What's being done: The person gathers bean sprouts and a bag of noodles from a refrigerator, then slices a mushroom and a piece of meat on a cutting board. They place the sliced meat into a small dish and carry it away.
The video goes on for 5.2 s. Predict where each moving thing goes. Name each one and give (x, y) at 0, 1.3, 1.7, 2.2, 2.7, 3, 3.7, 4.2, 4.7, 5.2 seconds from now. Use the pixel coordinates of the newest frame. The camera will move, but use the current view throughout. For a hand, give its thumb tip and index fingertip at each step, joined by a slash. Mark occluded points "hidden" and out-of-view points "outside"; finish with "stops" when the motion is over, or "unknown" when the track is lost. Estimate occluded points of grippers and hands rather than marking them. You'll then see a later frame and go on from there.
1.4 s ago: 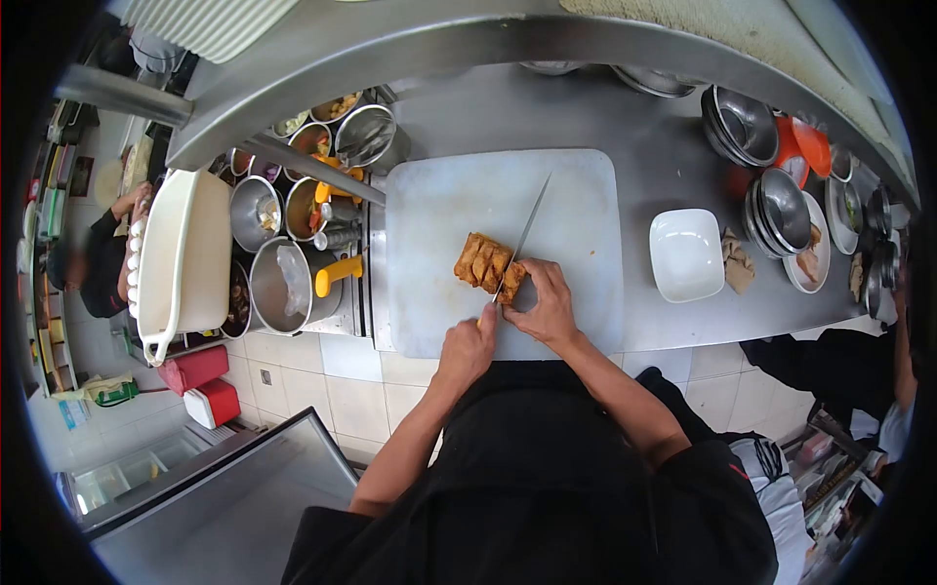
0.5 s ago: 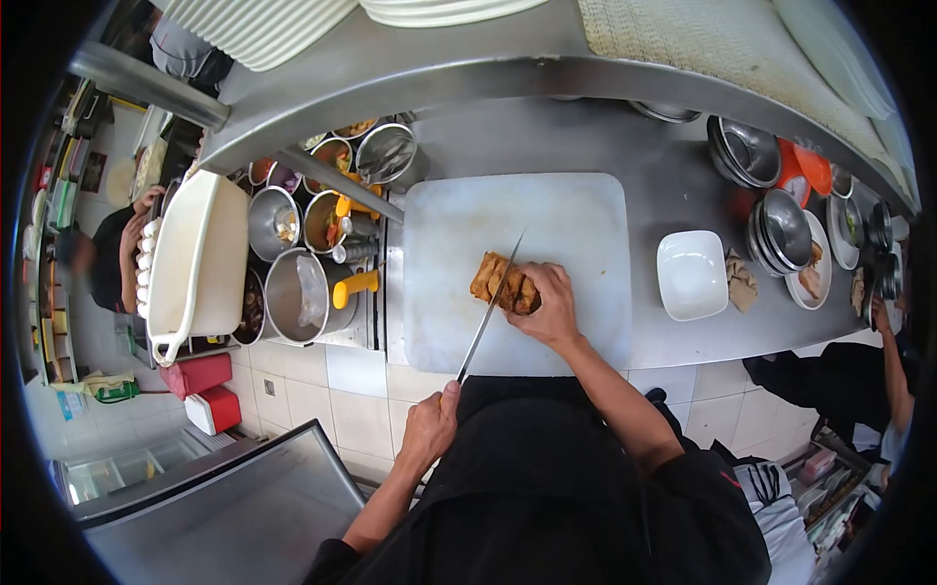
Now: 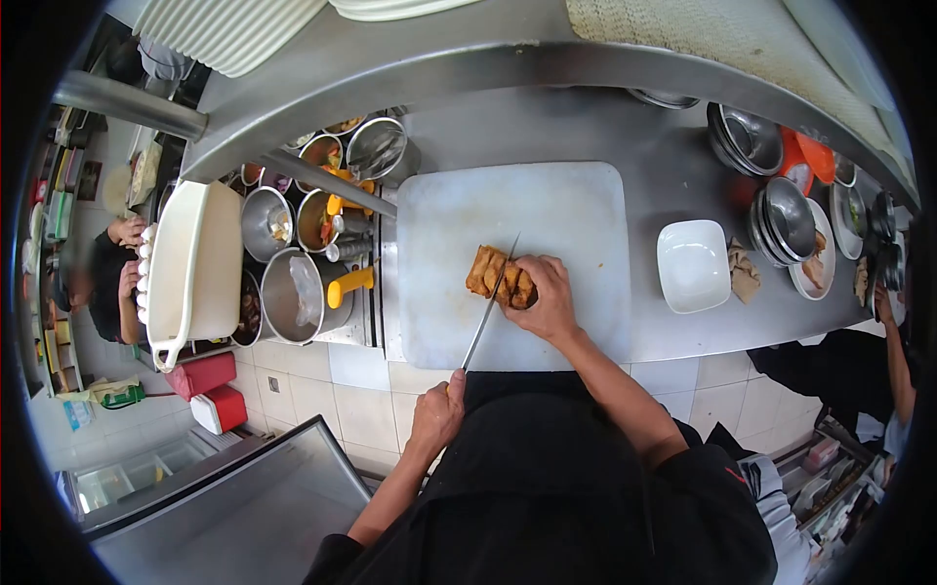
long knife with yellow handle: (482, 325) (455, 327) (464, 306) (466, 313) (468, 318) (477, 297) (483, 257) (411, 286) (396, 313) (490, 316)
browned pork belly piece: (504, 279) (491, 274) (490, 273) (490, 273) (486, 276) (485, 278) (482, 277) (483, 277) (493, 280) (542, 284)
left hand: (456, 372)/(452, 401) (423, 375)/(421, 406) (436, 343)/(427, 381) (440, 356)/(439, 384) (451, 352)/(444, 381) (458, 345)/(452, 371) (461, 302)/(466, 343) (396, 318)/(418, 363) (384, 360)/(407, 399) (458, 362)/(455, 394)
right hand: (509, 297)/(518, 260) (493, 290)/(497, 254) (493, 290)/(498, 253) (496, 286)/(500, 250) (492, 286)/(496, 255) (491, 291)/(494, 255) (488, 293)/(490, 250) (494, 296)/(495, 251) (496, 306)/(495, 253) (547, 299)/(562, 268)

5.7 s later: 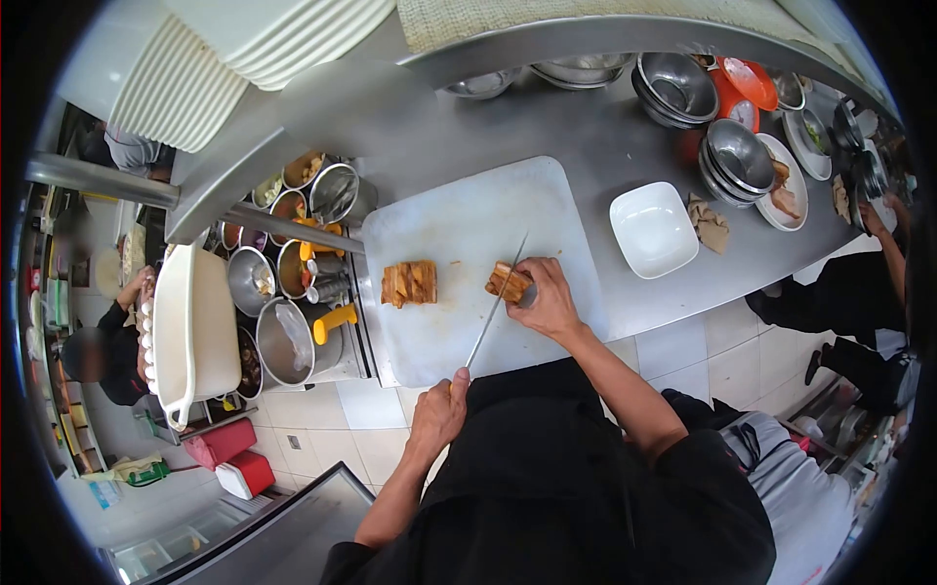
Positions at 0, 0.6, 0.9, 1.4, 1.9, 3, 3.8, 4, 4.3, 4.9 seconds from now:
long knife with yellow handle: (486, 325) (499, 301) (500, 297) (482, 311) (487, 298) (496, 317) (507, 299) (469, 308) (417, 334) (387, 373)
browned pork belly piece: (508, 284) (509, 284) (508, 285) (506, 284) (506, 284) (505, 283) (504, 283) (504, 282) (519, 268) (546, 241)
left hand: (463, 365)/(455, 397) (470, 350)/(461, 382) (479, 343)/(471, 373) (458, 350)/(453, 386) (461, 345)/(459, 378) (470, 359)/(462, 390) (483, 340)/(474, 373) (448, 354)/(448, 389) (404, 383)/(423, 414) (383, 415)/(411, 444)
right hand: (515, 296)/(520, 265) (515, 296)/(520, 267) (514, 299)/(519, 270) (505, 294)/(512, 259) (503, 291)/(508, 264) (520, 299)/(527, 271) (519, 300)/(525, 270) (505, 300)/(514, 262) (506, 268)/(505, 254) (465, 285)/(427, 265)

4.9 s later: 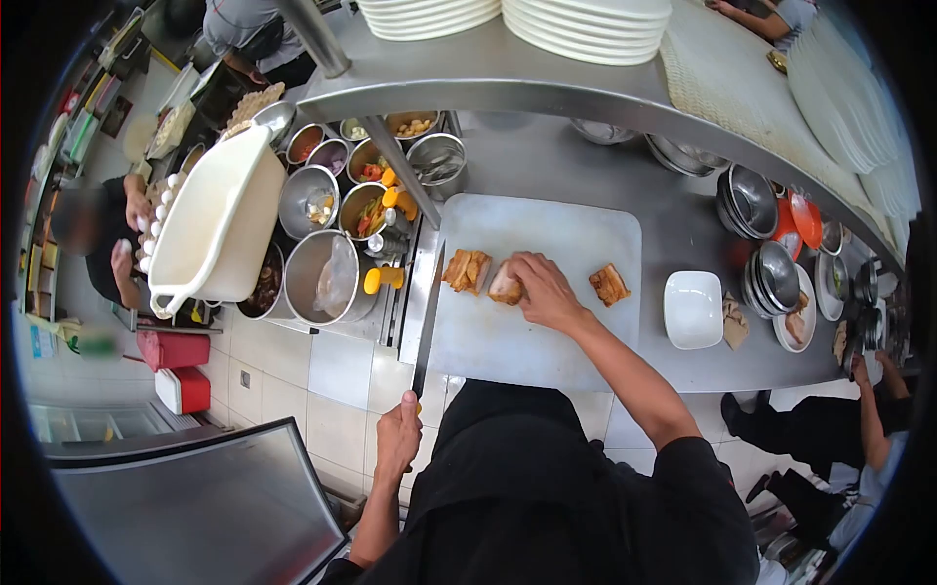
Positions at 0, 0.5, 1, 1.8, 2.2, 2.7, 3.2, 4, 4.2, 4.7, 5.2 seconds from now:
long knife with yellow handle: (425, 348) (463, 333) (491, 340) (491, 368) (513, 329) (490, 323) (494, 329) (489, 341) (495, 332) (510, 342) (510, 340)
pork belly piece with pale side: (507, 284) (511, 292) (526, 319) (527, 319) (528, 317) (527, 312) stops
left hand: (407, 387)/(418, 426) (437, 379)/(442, 416) (461, 383)/(456, 415) (467, 398)/(447, 426) (490, 364)/(471, 393) (465, 362)/(448, 391) (467, 365)/(449, 397) (467, 368)/(448, 396) (471, 362)/(452, 394) (483, 376)/(464, 407) (483, 375)/(464, 405)
right hand: (530, 295)/(505, 262) (532, 296)/(507, 267) (519, 332)/(537, 304) (529, 331)/(538, 307) (526, 332)/(537, 307) (522, 326)/(538, 290) (518, 317)/(534, 287) (520, 317)/(531, 292) (520, 316)/(531, 290) (534, 328)/(550, 298) (535, 324)/(547, 301)

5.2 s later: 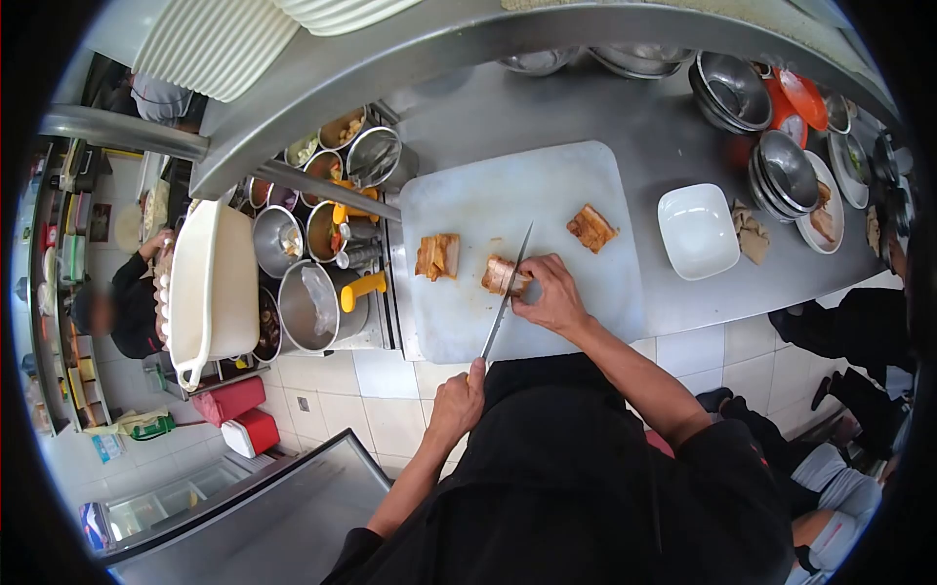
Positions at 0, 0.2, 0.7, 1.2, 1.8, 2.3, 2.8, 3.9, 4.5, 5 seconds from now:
long knife with yellow handle: (499, 316) (496, 329) (453, 341) (508, 339) (410, 326) (412, 348) (452, 392) (455, 363) (467, 345) (479, 305)
pork belly piece with pale side: (507, 278) (506, 277) (506, 276) (569, 280) stops
browned pork belly piece: (445, 256) (445, 256) (445, 256) (445, 256) (445, 256) (468, 266) (485, 259) (485, 291) stops
left hand: (476, 361)/(471, 391) (478, 368)/(472, 395) (435, 382)/(435, 414) (470, 379)/(461, 405) (392, 390)/(417, 421) (400, 396)/(423, 429) (422, 423)/(440, 458) (440, 406)/(448, 434) (450, 386)/(447, 414) (461, 351)/(460, 381)
right hand: (520, 292)/(524, 266) (518, 293)/(524, 266) (514, 294)/(523, 252) (570, 299)/(582, 263) (446, 389)/(430, 348) (488, 264)/(458, 249) (493, 275)/(490, 243) (496, 304)/(494, 275) stops

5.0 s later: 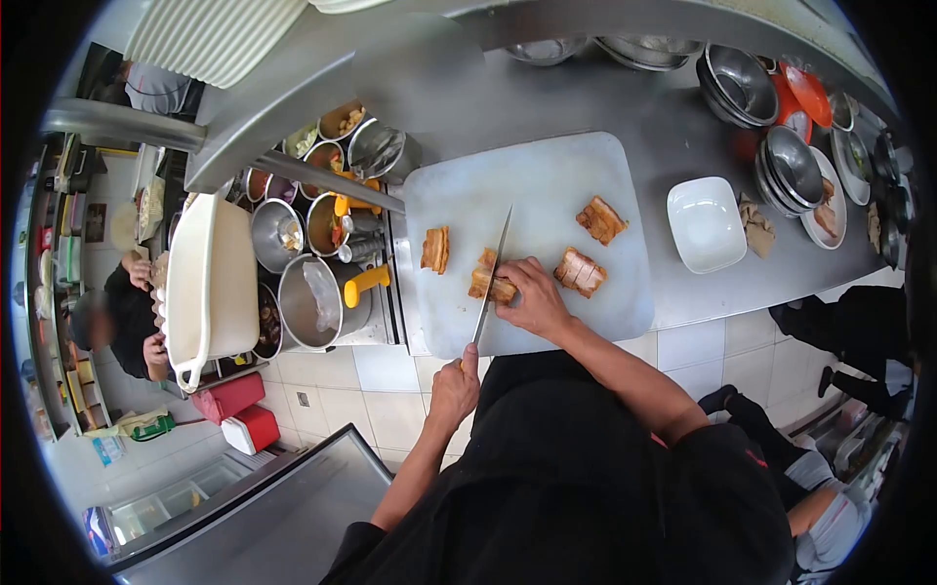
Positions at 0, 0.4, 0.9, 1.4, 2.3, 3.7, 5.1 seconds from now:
long knife with yellow handle: (486, 298) (487, 293) (450, 337) (458, 341) (469, 330) (462, 315) (491, 322)
left hand: (469, 346)/(467, 375) (469, 337)/(465, 368) (433, 382)/(442, 411) (441, 387)/(447, 414) (454, 376)/(460, 408) (445, 365)/(452, 395) (474, 363)/(472, 393)
right hand: (503, 300)/(501, 270) (500, 301)/(500, 271) (485, 297)/(486, 253) (487, 300)/(481, 264) (490, 299)/(488, 271) (483, 299)/(482, 262) (510, 302)/(511, 276)

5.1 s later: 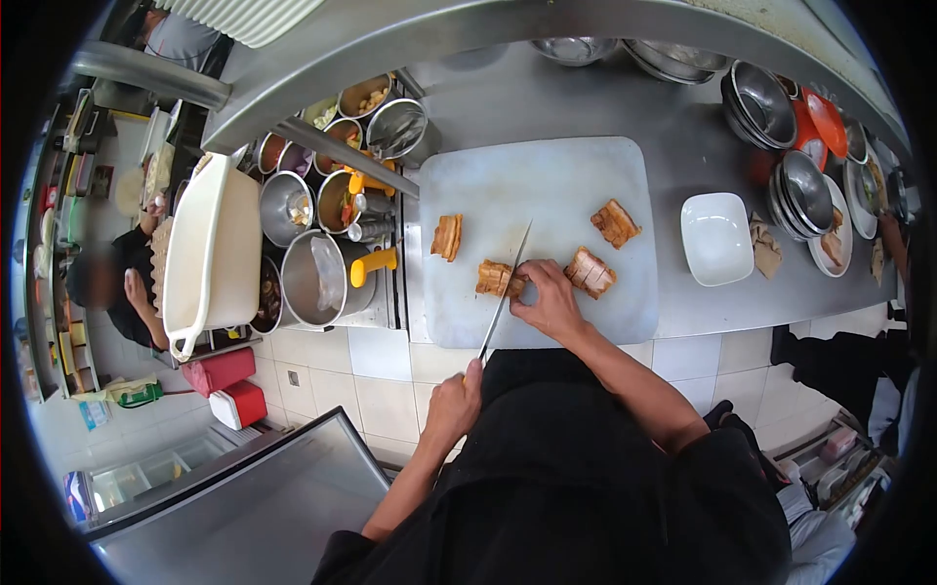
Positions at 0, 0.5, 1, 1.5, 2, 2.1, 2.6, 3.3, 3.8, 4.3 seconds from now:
long knife with yellow handle: (496, 314) (507, 290) (433, 322) (407, 331) (414, 323) (424, 319) (462, 306) (464, 304) (467, 302) (441, 291)
browned pork belly piece: (501, 281) (499, 281) (484, 292) (517, 309) (517, 309) (517, 309) hidden hidden hidden hidden
narrow browned pork belly piece: (447, 237) (447, 237) (447, 237) (441, 250) (472, 267) (474, 262) stops
left hand: (477, 354)/(470, 385) (484, 335)/(478, 366) (419, 372)/(436, 398) (393, 376)/(414, 401) (397, 370)/(414, 396) (404, 366)/(420, 390) (442, 351)/(442, 381) (445, 350)/(444, 380) (450, 341)/(448, 371) (426, 337)/(437, 369)
right hand: (518, 296)/(522, 270) (514, 299)/(521, 270) (481, 293)/(481, 270) (459, 247)/(432, 235) (479, 272)/(469, 242) (480, 276)/(472, 244) (490, 274)/(488, 248) (490, 270)/(487, 249) (489, 269)/(487, 249) (478, 273)/(484, 240)

